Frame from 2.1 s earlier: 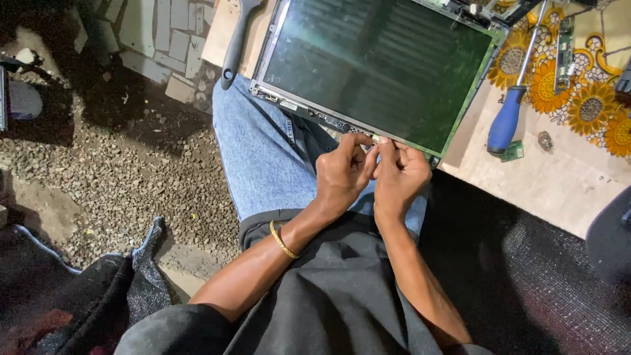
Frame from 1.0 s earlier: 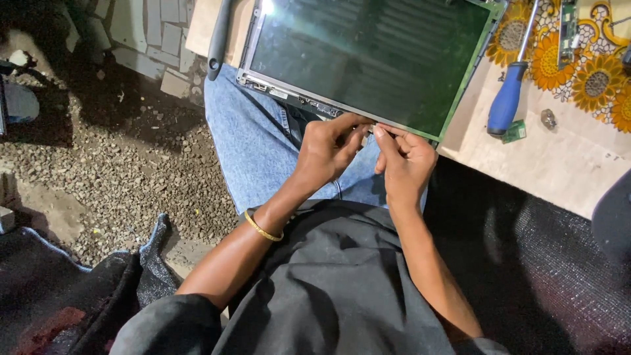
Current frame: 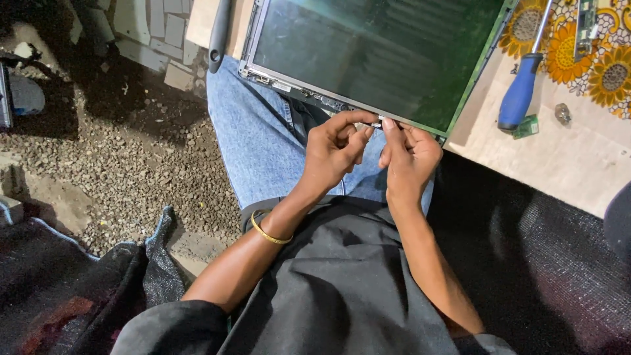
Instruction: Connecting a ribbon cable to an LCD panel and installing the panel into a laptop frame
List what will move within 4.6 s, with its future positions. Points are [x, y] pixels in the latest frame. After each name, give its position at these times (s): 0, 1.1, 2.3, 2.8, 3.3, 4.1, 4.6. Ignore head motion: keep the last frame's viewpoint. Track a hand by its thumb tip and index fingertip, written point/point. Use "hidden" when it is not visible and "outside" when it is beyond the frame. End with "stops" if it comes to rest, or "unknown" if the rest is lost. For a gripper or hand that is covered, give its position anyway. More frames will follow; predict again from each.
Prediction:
left hand: [368, 129]/[374, 116] [375, 125]/[377, 118] [371, 117]/[374, 111] [370, 124]/[377, 116] stops
right hand: [386, 118]/[387, 116] [383, 123]/[386, 116] [377, 125]/[375, 127] [380, 126]/[379, 131] [381, 122]/[378, 136] [381, 122]/[380, 123] [379, 117]/[380, 120]

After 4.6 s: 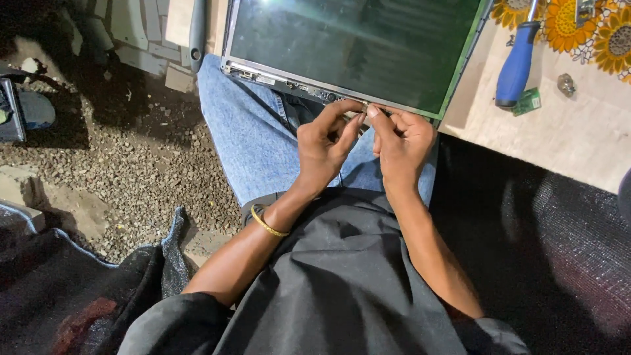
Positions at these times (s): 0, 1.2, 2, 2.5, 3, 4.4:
right hand: [370, 107]/[371, 109] [365, 112]/[371, 145] [368, 112]/[366, 115] [368, 112]/[370, 107] [374, 103]/[377, 96] [405, 103]/[378, 142]

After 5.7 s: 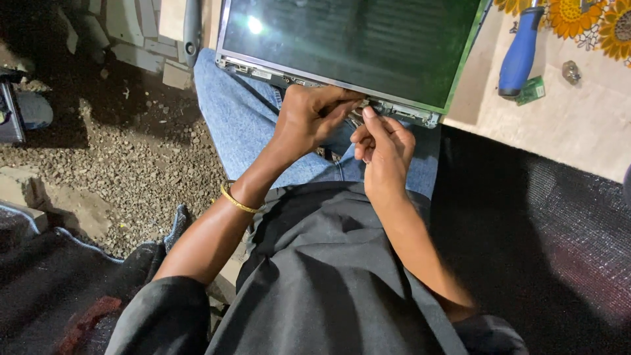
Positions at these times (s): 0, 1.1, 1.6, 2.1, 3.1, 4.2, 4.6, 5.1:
left hand: [355, 104]/[360, 100] [351, 104]/[353, 106] [352, 104]/[358, 103] [354, 105]/[347, 114] [354, 103]/[353, 108] [348, 102]/[367, 91] stops
right hand: [368, 109]/[365, 127] [426, 103]/[409, 132] [368, 121]/[376, 102] [367, 109]/[369, 98] [370, 104]/[366, 127] [379, 107]/[378, 97] [380, 110]/[383, 95] [369, 116]/[377, 95]

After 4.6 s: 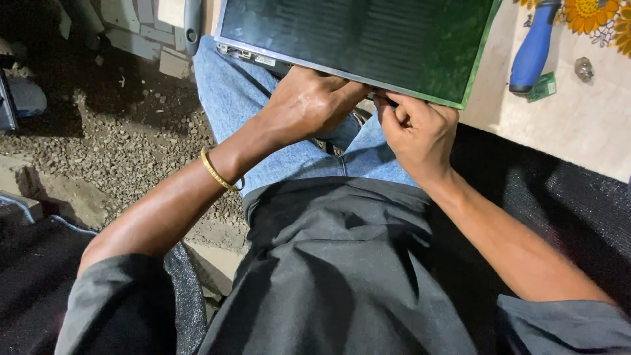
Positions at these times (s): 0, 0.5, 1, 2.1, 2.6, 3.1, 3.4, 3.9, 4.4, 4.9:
dark green LCD panel: [361, 22] [362, 23] [362, 21] [360, 21] [359, 21] [366, 11] [368, 7] outside stops
left hand: [355, 95]/[372, 83] [359, 98]/[373, 83] [362, 98]/[370, 81] [364, 92]/[367, 82] [361, 90]/[373, 74] [365, 94]/[363, 91] [317, 68]/[322, 84] [306, 45]/[304, 76] [308, 50]/[304, 82] [310, 43]/[309, 79]
right hand: [386, 103]/[390, 87] [374, 109]/[383, 87] [382, 100]/[383, 93] [382, 99]/[380, 89] [381, 97]/[382, 97] [389, 90]/[385, 92] [390, 85]/[382, 87] [398, 108]/[392, 109] [480, 81]/[479, 71] [482, 71]/[484, 61]

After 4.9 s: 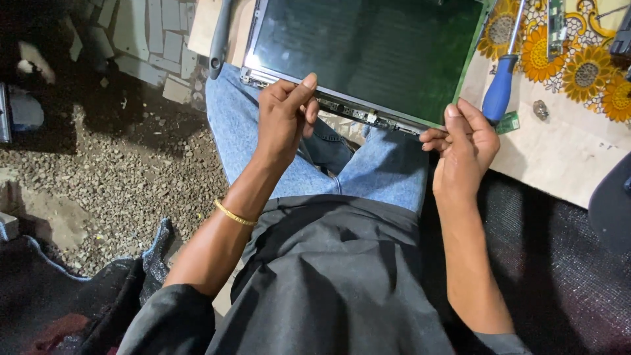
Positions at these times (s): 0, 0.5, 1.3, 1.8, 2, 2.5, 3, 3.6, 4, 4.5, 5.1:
dark green LCD panel: [367, 44] [366, 47] [370, 50] [364, 47] [364, 48] [364, 50] [361, 50] [363, 52] [365, 46] [367, 48] [364, 32]
left hand: [309, 75]/[307, 105] [307, 86]/[308, 108] [274, 99]/[256, 62] [286, 92]/[276, 64] [285, 92]/[276, 63] [278, 91]/[276, 68] [258, 95]/[251, 63] [286, 101]/[277, 68] [287, 87]/[264, 46] [278, 71]/[269, 40] [360, 36]/outside
right hand: [453, 108]/[454, 101] [442, 112]/[450, 104] [443, 117]/[451, 108] [433, 120]/[443, 112] [434, 118]/[443, 109] [439, 116]/[450, 110] [432, 116]/[444, 112] [430, 121]/[454, 112] [431, 125]/[448, 112] [428, 124]/[452, 109] [430, 107]/[451, 90]

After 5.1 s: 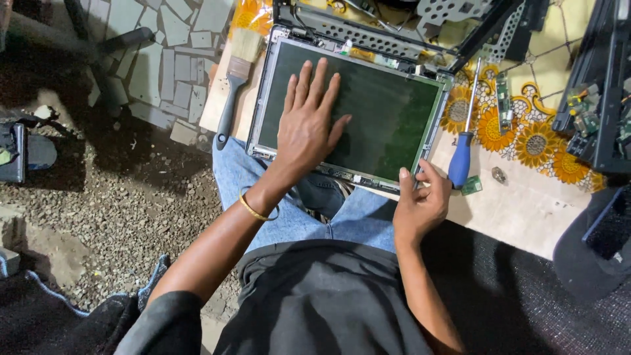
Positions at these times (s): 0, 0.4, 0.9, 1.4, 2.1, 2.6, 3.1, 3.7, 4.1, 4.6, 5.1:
left hand: [348, 116]/[335, 73] [348, 53]/[338, 43] [335, 36]/[327, 34] [338, 49]/[340, 41] [330, 44]/[329, 37] [329, 42]/[328, 39] [319, 36]/[317, 33] [332, 34]/[325, 32] [331, 33]/[323, 35] [328, 37]/[322, 37] [330, 37]/[323, 41]

